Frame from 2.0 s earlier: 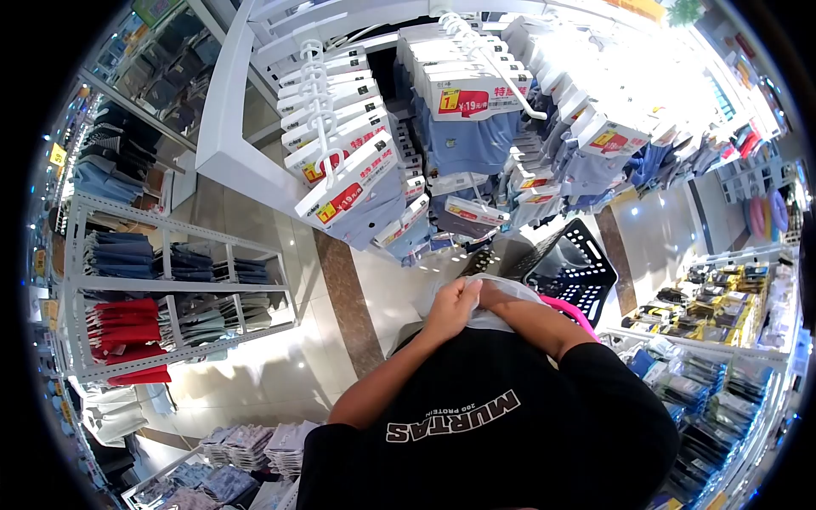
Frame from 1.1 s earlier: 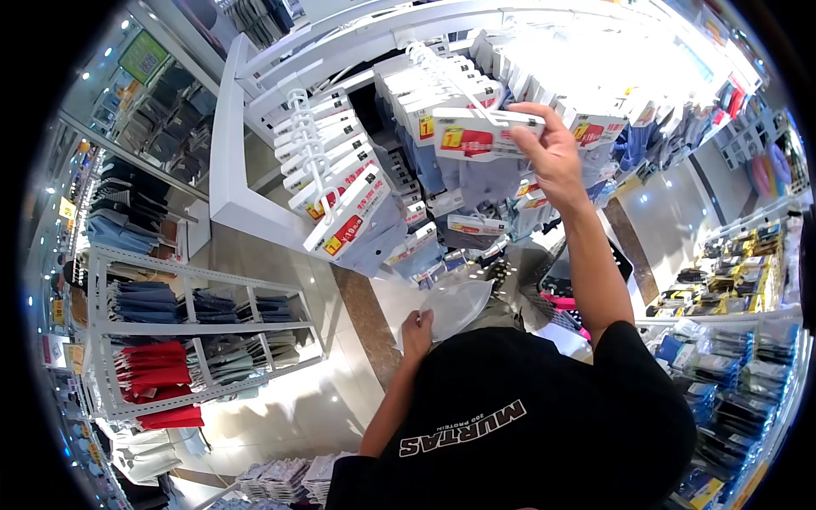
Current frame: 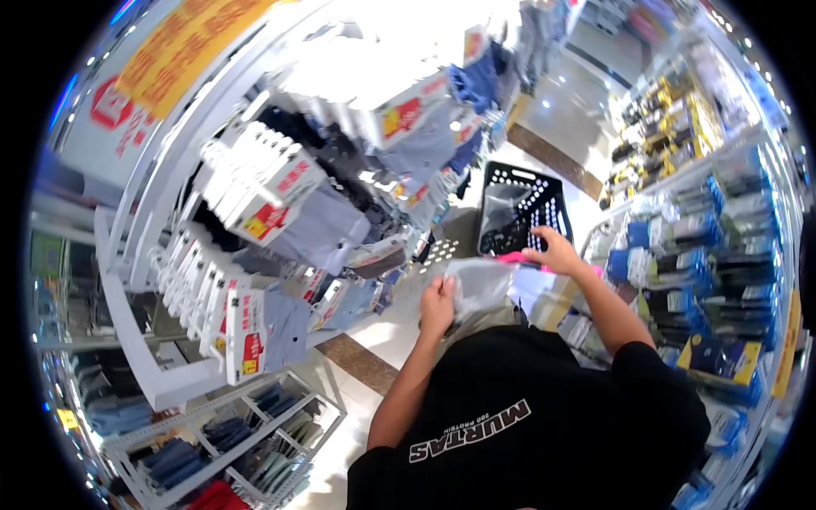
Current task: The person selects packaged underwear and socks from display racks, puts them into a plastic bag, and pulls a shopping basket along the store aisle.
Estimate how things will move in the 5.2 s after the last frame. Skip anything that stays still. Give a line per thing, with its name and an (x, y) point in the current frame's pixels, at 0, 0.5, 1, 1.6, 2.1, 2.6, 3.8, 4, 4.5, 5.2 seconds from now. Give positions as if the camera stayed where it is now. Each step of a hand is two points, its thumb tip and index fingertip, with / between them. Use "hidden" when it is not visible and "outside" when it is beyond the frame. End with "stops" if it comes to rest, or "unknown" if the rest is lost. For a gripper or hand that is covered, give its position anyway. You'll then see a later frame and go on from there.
black shopping basket with pink handle: (523, 214) (558, 210) (579, 217) (569, 185) (563, 154) (560, 127) (583, 99) (588, 96) (593, 80) (602, 72)
translucent plastic bag: (474, 287) (527, 225) (622, 190) (553, 206) (549, 150) (555, 121) (592, 77) (596, 73) (605, 57) (617, 46)
left hand: (450, 280)/(451, 286) (552, 201)/(551, 192) (613, 185)/(612, 179) (574, 220)/(562, 223) (567, 165)/(557, 166) (563, 125)/(558, 125) (579, 63)/(574, 65) (583, 59)/(578, 61) (598, 50)/(593, 52) (611, 40)/(606, 41)
right hand: (525, 255)/(534, 232) (568, 275)/(578, 271) (576, 271)/(579, 264) (579, 246)/(587, 230) (569, 192)/(578, 191) (567, 151)/(577, 153) (587, 81)/(592, 85) (594, 75)/(598, 79) (603, 65)/(608, 71) (615, 56)/(620, 58)

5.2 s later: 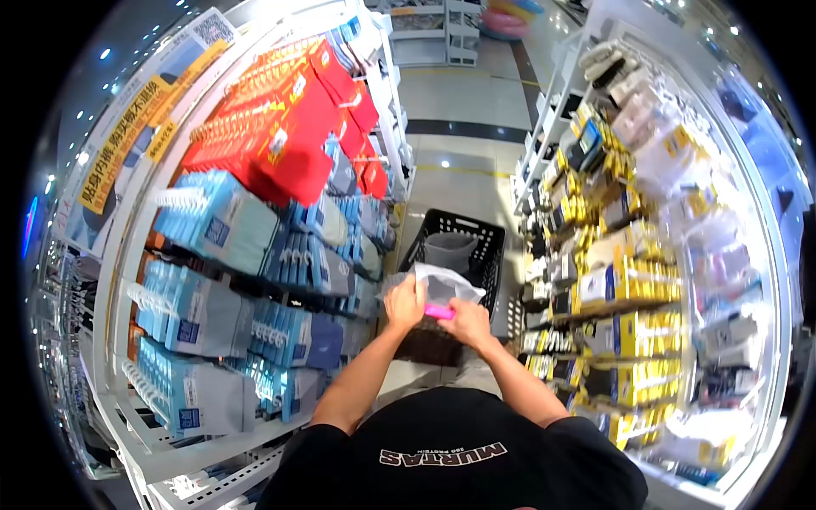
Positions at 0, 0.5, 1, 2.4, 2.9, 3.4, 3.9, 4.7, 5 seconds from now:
black shopping basket with pink handle: (454, 259) (465, 204) (453, 175) (448, 152) stops
translucent plastic bag: (440, 284) (460, 215) (450, 173) (395, 138) (390, 183) (390, 205) (391, 198) stops
left hand: (421, 282)/(415, 289) (445, 214)/(440, 223) (453, 171)/(447, 180) (382, 154)/(390, 154) (373, 218)/(374, 221) (359, 231)/(360, 234) (395, 213)/(405, 221) (375, 224)/(388, 225) (375, 217)/(388, 218)
right hand: (440, 322)/(452, 311) (467, 249)/(475, 238) (473, 201)/(479, 191) (395, 124)/(386, 111) (378, 155)/(379, 156) (373, 169)/(376, 170) (363, 165)/(365, 164) (342, 125)/(337, 118) (301, 92)/(297, 67)

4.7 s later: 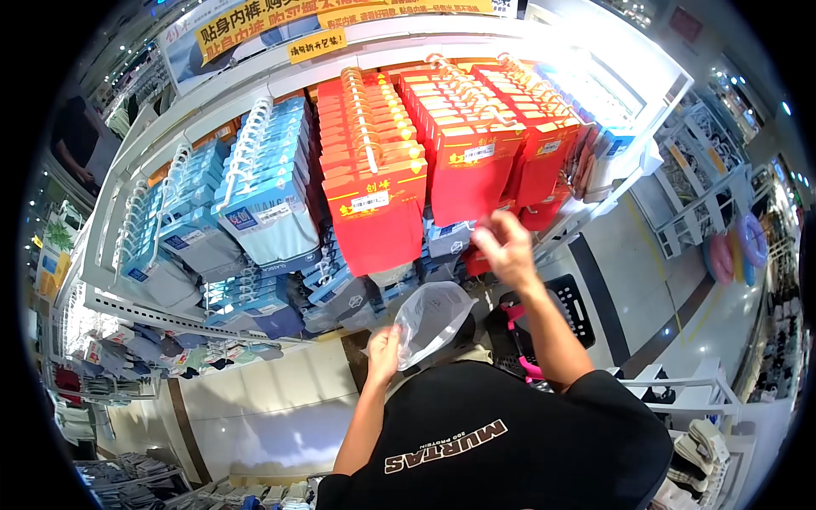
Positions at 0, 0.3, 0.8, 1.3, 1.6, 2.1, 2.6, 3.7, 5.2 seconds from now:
translucent plastic bag: (431, 321) (436, 324) (420, 338) (415, 333) (406, 327) (399, 342) (383, 346) (422, 341) (411, 351)
bunch of red underwear packs: (473, 172) (473, 176) (468, 173) (486, 192) (512, 272) (432, 312) (426, 336) (421, 344) (410, 358)
bunch of red underwear packs: hidden hidden hidden hidden hidden (454, 142) (454, 142) (454, 142) (485, 169)
left hand: (396, 326)/(406, 335) (401, 324)/(411, 334) (386, 343)/(398, 348) (395, 340)/(396, 346) (393, 336)/(392, 337) (379, 323)/(383, 324) (406, 334)/(404, 334) (400, 335)/(405, 339) (389, 342)/(393, 346)
right hand: (476, 234)/(484, 219) (473, 165)/(514, 125) (474, 167)/(484, 136) (507, 184)/(500, 153) (552, 265)/(523, 220) (447, 326)/(439, 287) (420, 349)/(415, 328) (476, 197)/(483, 179) (495, 172)/(501, 142)

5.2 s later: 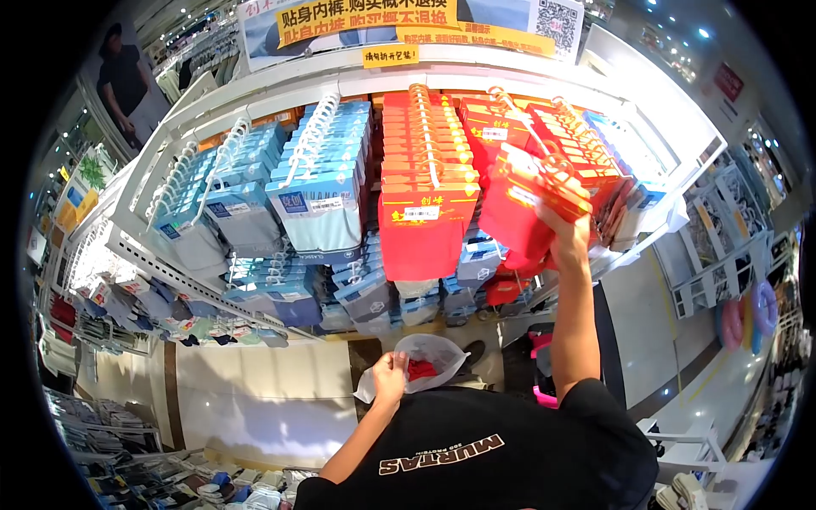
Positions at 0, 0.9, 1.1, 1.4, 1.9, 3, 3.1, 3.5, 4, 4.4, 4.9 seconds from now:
translucent plastic bag: (423, 363) (416, 353) (410, 355) (410, 356) (420, 352) (419, 359) (417, 358) (414, 363) (410, 362) (408, 357) (401, 358)
bunch of red underwear packs: (421, 370) (426, 354) hidden hidden hidden (419, 364) (417, 363) (415, 369) (412, 367) (410, 365) hidden
bunch of red underwear packs: (529, 204) (468, 320) (447, 331) (436, 340) (438, 348) (416, 354) (415, 355) (414, 360) (412, 362) (410, 357) hidden
bunch of red underwear packs: (491, 138) (491, 138) (491, 138) (491, 138) hidden (492, 141) (491, 139) (499, 150) (548, 222) (518, 301) (432, 338)
left hand: (404, 351)/(407, 356) (412, 328)/(416, 333) (402, 318)/(405, 318) (394, 322)/(396, 324) (426, 339)/(430, 345) (391, 349)/(395, 351) (388, 351)/(392, 353) (389, 352)/(392, 354) (385, 352)/(388, 356) (388, 341)/(393, 343) (388, 327)/(394, 331)
right hand: (538, 208)/(547, 181) (478, 329)/(475, 294) (456, 341)/(451, 312) (446, 350)/(445, 324) (427, 351)/(432, 340) (493, 127)/(503, 117) (491, 128)/(498, 114) (496, 141)/(505, 121) (566, 227)/(575, 198) (543, 308)/(547, 270) (434, 349)/(441, 319)

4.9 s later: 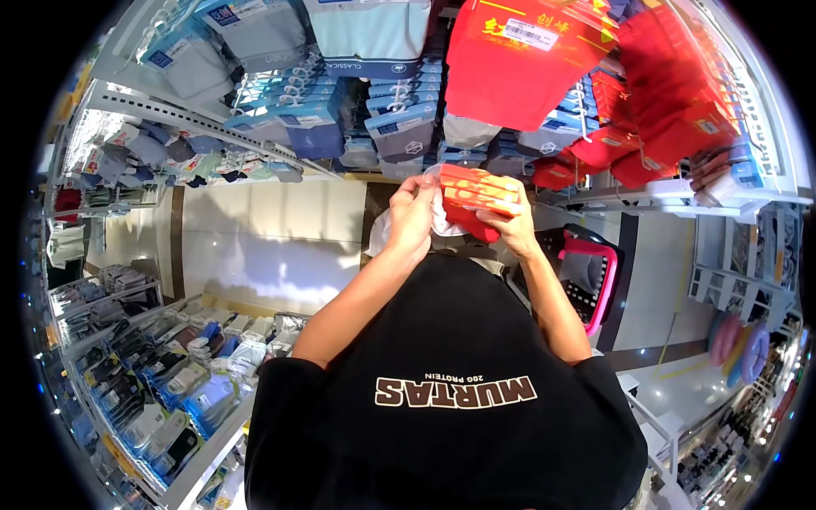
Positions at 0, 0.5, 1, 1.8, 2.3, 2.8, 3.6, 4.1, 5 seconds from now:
black shopping basket with pink handle: (576, 274) (576, 274) (576, 274) (576, 274) (576, 274) (576, 274) (576, 274) (605, 279) (608, 279)
translucent plastic bag: (433, 217) (435, 215) (438, 217) (442, 220) (488, 218) (708, 298) (604, 278) (564, 268) (595, 264)
bunch of red underwear packs: (477, 201) (461, 211) (443, 211) (442, 218) (483, 215) (696, 294) (600, 273) (558, 262) hidden
left hand: (427, 174)/(432, 180) (447, 198)/(446, 202) (415, 184)/(421, 188) (394, 193)/(399, 193) (433, 199)/(429, 196) (654, 245)/(661, 236) (635, 285)/(632, 279) (597, 305)/(604, 289) (613, 307)/(619, 293)
right hand: (476, 216)/(494, 183) (459, 217)/(463, 191) (449, 235)/(455, 186) (487, 211)/(484, 207) (555, 210)/(550, 205) (743, 315)/(750, 311) (609, 290)/(609, 284) (559, 287)/(559, 285) (602, 269)/(600, 270)

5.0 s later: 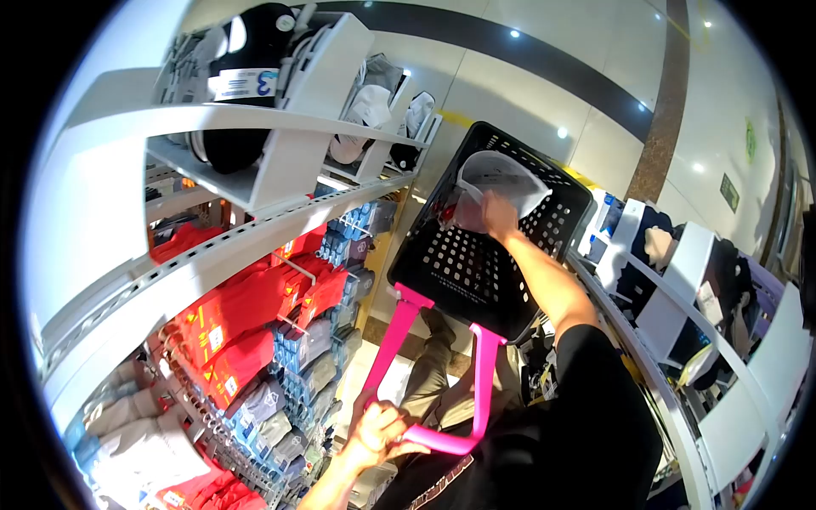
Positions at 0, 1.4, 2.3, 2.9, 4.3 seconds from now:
black shopping basket with pink handle: (491, 229) (525, 167) (534, 119) (521, 54) outside
translucent plastic bag: (500, 185) (529, 300) (576, 219) (619, 78) outside
left hand: (424, 450)/(415, 425) (458, 386)/(451, 376) (514, 306)/(515, 290) (597, 145)/(571, 124) outside
right hand: (484, 200)/(488, 200) (484, 402)/(499, 393) (580, 305)/(586, 312) (653, 100)/(662, 121) unknown

